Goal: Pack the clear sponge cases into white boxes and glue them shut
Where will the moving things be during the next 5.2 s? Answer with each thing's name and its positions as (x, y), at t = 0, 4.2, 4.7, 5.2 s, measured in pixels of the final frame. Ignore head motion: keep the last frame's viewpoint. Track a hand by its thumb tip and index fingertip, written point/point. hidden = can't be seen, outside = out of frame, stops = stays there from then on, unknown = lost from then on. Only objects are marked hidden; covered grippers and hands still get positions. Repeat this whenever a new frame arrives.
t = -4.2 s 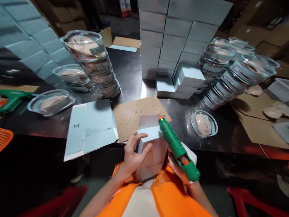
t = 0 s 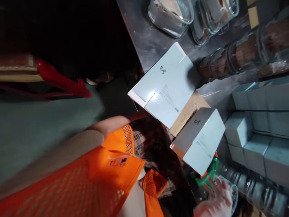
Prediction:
green hot glue gun: (209, 172) (209, 172) (209, 172) (201, 177)
long translucent glue stick: hidden (145, 196) (174, 205) (187, 214)

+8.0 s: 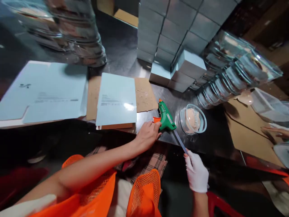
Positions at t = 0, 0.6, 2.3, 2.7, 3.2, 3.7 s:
white cardboard box: (117, 101) (117, 101) (117, 109) (131, 108) (137, 113) (126, 108)
long translucent glue stick: (182, 145) (184, 138) (192, 148) stops
clear sponge case: (193, 120) (193, 120) (191, 120) (223, 103) (136, 99) (127, 101)
left hand: (159, 131)/(159, 126) (126, 106)/(119, 93) (104, 120)/(84, 87) (113, 118)/(106, 91) (98, 111)/(116, 95) (97, 117)/(113, 110)
right hand: (186, 154)/(185, 149) (185, 141)/(188, 136) (192, 117)/(200, 112) (240, 96)/(241, 90) (178, 113)/(161, 78) unknown

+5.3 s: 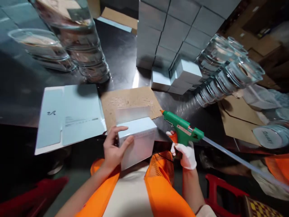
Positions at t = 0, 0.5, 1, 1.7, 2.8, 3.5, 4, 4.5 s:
green hot glue gun: (182, 129) (163, 141) (166, 130) (169, 120) stops
white cardboard box: (137, 142) (149, 142) (146, 141) (141, 144) (146, 143) (150, 122) (163, 72) (165, 73)
long translucent glue stick: (242, 162) (197, 189) (197, 156) (197, 129) (200, 131) stops
left hand: (131, 135)/(126, 131) (148, 136)/(146, 131) (144, 136)/(141, 130) (134, 133)/(130, 129) (138, 133)/(135, 132) (120, 104)/(122, 102) (94, 109)/(83, 100) (50, 99)/(32, 102)
right hand: (174, 144)/(169, 138) (156, 149)/(159, 147) unknown

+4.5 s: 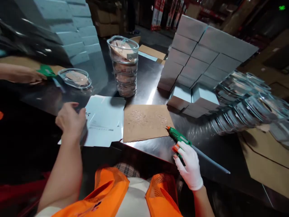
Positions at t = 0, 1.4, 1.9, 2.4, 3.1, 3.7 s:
white cardboard box: (98, 121) (133, 171) (153, 149) (159, 160) (145, 159) (150, 163)
left hand: (93, 105)/(81, 105) (130, 179)/(139, 157) (137, 159)/(131, 144) (149, 170)/(150, 156) (141, 151)/(140, 146) (152, 149)/(150, 143)
right hand: (176, 154)/(175, 146) (158, 176)/(148, 181) (175, 174)/(185, 152) unknown

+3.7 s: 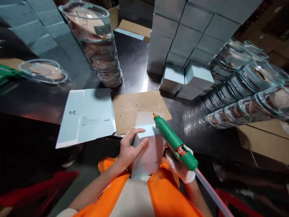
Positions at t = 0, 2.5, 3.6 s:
long translucent glue stick: hidden (216, 141) (206, 144)
white cardboard box: (147, 151) (146, 146) (149, 157)
left hand: (146, 138)/(144, 133) (133, 137)/(133, 128) (133, 141)/(134, 133)

